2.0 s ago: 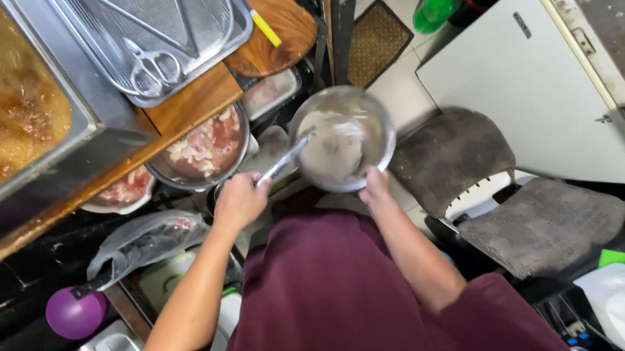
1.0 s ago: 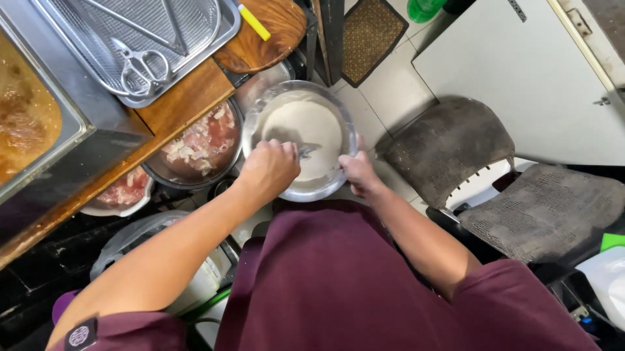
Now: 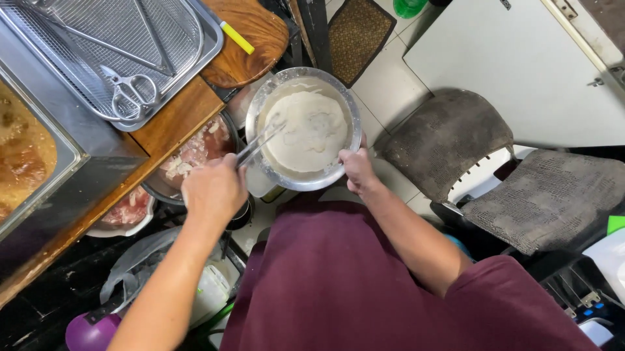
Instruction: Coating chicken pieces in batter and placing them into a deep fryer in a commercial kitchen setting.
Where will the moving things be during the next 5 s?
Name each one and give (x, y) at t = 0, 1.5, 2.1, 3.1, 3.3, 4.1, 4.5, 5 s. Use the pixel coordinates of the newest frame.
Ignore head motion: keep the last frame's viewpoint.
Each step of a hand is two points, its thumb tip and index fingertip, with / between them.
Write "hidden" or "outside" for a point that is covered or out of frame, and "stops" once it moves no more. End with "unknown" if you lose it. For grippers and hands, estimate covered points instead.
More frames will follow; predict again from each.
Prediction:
steel bowl of flour coating: (304, 129) (304, 137) (305, 129) (298, 140) (300, 142) (327, 112) (337, 128) (315, 130)
metal tongs: (259, 142) (276, 149) (291, 151) (274, 137) (269, 142) (274, 150) (273, 149) (294, 155)
chicken piece: (318, 131) (314, 142) (314, 131) (311, 139) (311, 141) hidden hidden hidden
left hand: (249, 172)/(240, 169) (248, 172)/(242, 170) (268, 180)/(267, 178) (265, 154)/(250, 157) (251, 156)/(244, 164) (257, 182)/(245, 182) (255, 178)/(244, 179) (284, 174)/(290, 189)
right hand: (338, 161)/(354, 124) (340, 164)/(348, 128) (338, 160)/(351, 120) (334, 170)/(348, 122) (339, 170)/(352, 126) (343, 149)/(353, 144) (356, 159)/(368, 155) (340, 166)/(366, 134)

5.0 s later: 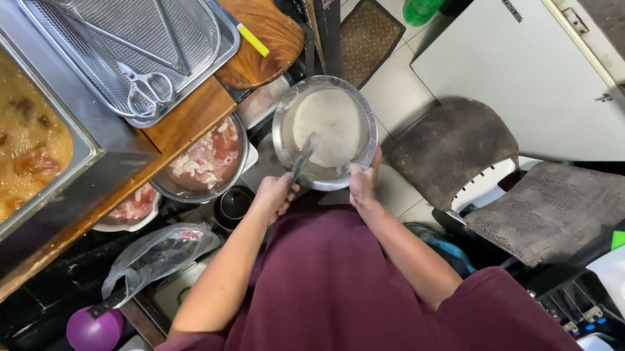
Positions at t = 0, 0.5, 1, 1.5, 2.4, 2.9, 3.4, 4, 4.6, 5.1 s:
metal tongs: (303, 157) (303, 138) (303, 144) (303, 163) (307, 142) (313, 146) (304, 142) (317, 148) (288, 147) (291, 149)
chicken piece: hidden hidden hidden (334, 129) (324, 135) (350, 124) (333, 137) (338, 137) (327, 136) (321, 134)
left hand: (293, 175)/(298, 190) (290, 171)/(279, 174) (286, 171)/(276, 172) (288, 192)/(275, 194) (299, 169)/(287, 172) (296, 173)/(286, 177) (290, 161)/(285, 165) (305, 170)/(296, 172) (274, 168)/(268, 181) (279, 166)/(274, 177)
right hand: (348, 169)/(375, 139) (347, 162)/(372, 130) (344, 164)/(366, 136) (345, 161)/(357, 157) (345, 161)/(368, 128) (347, 159)/(368, 128) (346, 163)/(363, 131) (348, 161)/(372, 133) (347, 163)/(375, 130) (346, 164)/(371, 128)

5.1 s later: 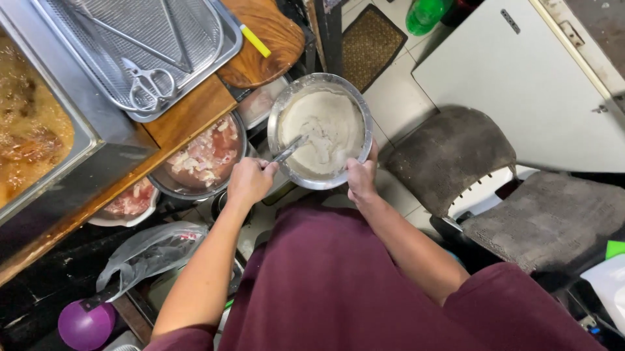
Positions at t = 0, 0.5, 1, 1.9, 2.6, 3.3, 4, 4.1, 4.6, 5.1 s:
steel bowl of flour coating: (320, 131) (322, 123) (333, 129) (317, 127) (312, 129) (313, 130) (316, 128) (313, 129) (308, 133) (320, 154)
metal tongs: (288, 150) (313, 164) (302, 146) (301, 140) (289, 153) (279, 149) (289, 139) (292, 144) (276, 143) (58, 182)
chicken piece: (318, 137) hidden hidden hidden (311, 132) (319, 128) (322, 125) (321, 132) (304, 118) (162, 124)
left hand: (276, 166)/(270, 178) (297, 184)/(288, 184) (290, 164)/(286, 181) (287, 162)/(277, 166) (277, 178)/(265, 180) (271, 171)/(257, 177) (277, 161)/(266, 165) (276, 164)/(266, 165) (260, 170)/(251, 173) (19, 231)/(19, 264)
right hand: (342, 166)/(368, 132) (343, 152)/(360, 142) (351, 156)/(368, 147) (338, 160)/(347, 157) (329, 156)/(344, 148) (340, 166)/(364, 131) (341, 163)/(359, 135) (339, 162)/(357, 135) (338, 165)/(349, 150) (349, 182)/(350, 174)

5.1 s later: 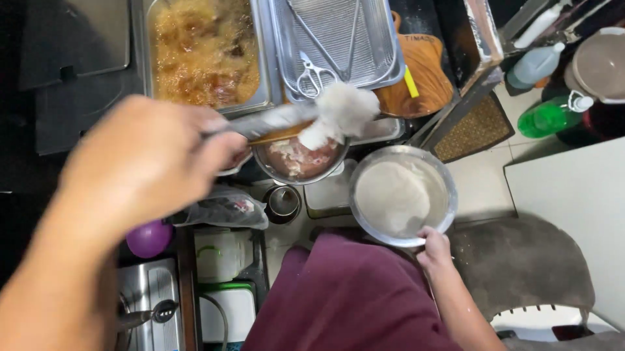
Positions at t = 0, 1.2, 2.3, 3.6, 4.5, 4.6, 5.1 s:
steel bowl of flour coating: (402, 196) (406, 221) (382, 205) (390, 216) (391, 218) (393, 219) (400, 220)
metal tongs: (273, 120) outside (322, 180) (304, 158) (311, 150) (314, 152) (318, 155)
chicken piece: (342, 112) (220, 11) hidden hidden hidden hidden hidden
left hand: (235, 140)/(216, 163) outside (311, 192)/(309, 202) (285, 179)/(281, 180) (302, 169)/(289, 164) (306, 172)/(299, 177) (309, 173)/(310, 177)
right hand: (418, 234)/(422, 228) (412, 260)/(414, 261) (396, 240)/(397, 243) (403, 250)/(408, 249) (402, 253)/(403, 254) (401, 253)/(403, 254) (410, 254)/(414, 256)

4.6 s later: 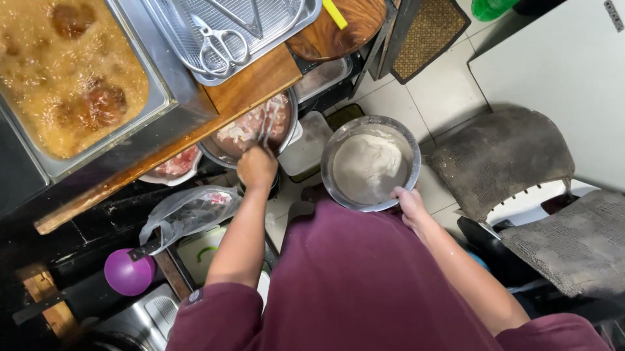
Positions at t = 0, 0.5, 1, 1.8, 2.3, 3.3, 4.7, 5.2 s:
steel bowl of flour coating: (371, 163) (379, 161) (371, 157) (370, 164) (365, 161) (339, 143) (344, 137) (373, 138)
metal tongs: (266, 125) (273, 125) (246, 140) (250, 150) (230, 145) (232, 140) (310, 154) (314, 145)
chicken piece: hidden hidden hidden hidden (251, 134) (256, 129) (349, 135) (363, 142)
left hand: (266, 149)/(262, 156) (270, 148)/(273, 151) (240, 163)/(242, 167) (244, 174)/(252, 180) (215, 166)/(208, 170) (217, 162)/(207, 165) (292, 175)/(282, 175) (296, 168)/(287, 168)
right hand: (389, 194)/(391, 193) (397, 191)/(402, 191) (395, 189)/(401, 189) (389, 194)/(394, 193) (383, 191)/(388, 188) (366, 171)/(372, 168) (366, 171)/(371, 168) (395, 170)/(400, 165)

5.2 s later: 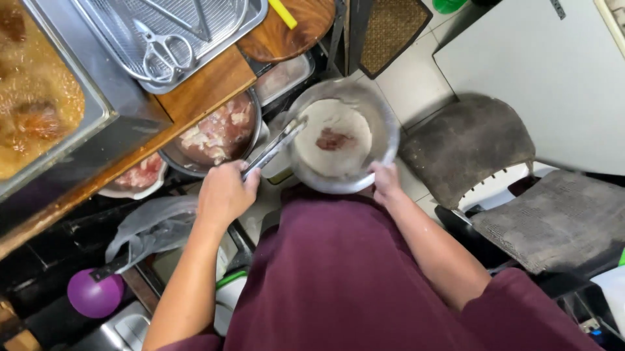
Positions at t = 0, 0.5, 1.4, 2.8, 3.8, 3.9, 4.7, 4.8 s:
steel bowl of flour coating: (342, 136) (342, 136) (354, 130) (333, 129) (326, 124) (333, 118) (324, 121) (319, 121)
metal tongs: (275, 146) (282, 146) (289, 148) (302, 143) (318, 144) (313, 152) (306, 137) (306, 134)
chicken piece: (334, 139) (347, 134) (341, 137) hidden hidden hidden hidden hidden
left hand: (258, 171)/(250, 171) (265, 170)/(259, 170) (272, 171)/(267, 174) (288, 159)/(283, 166) (295, 168)/(290, 161) (290, 175)/(285, 169) (285, 157)/(284, 154) (288, 154)/(287, 152)
right hand: (365, 165)/(370, 161) (367, 168)/(376, 163) (369, 166)/(378, 160) (351, 167)/(357, 163) (350, 158)/(358, 155) (355, 153)/(363, 150) (351, 160)/(355, 157) (348, 161)/(351, 158)

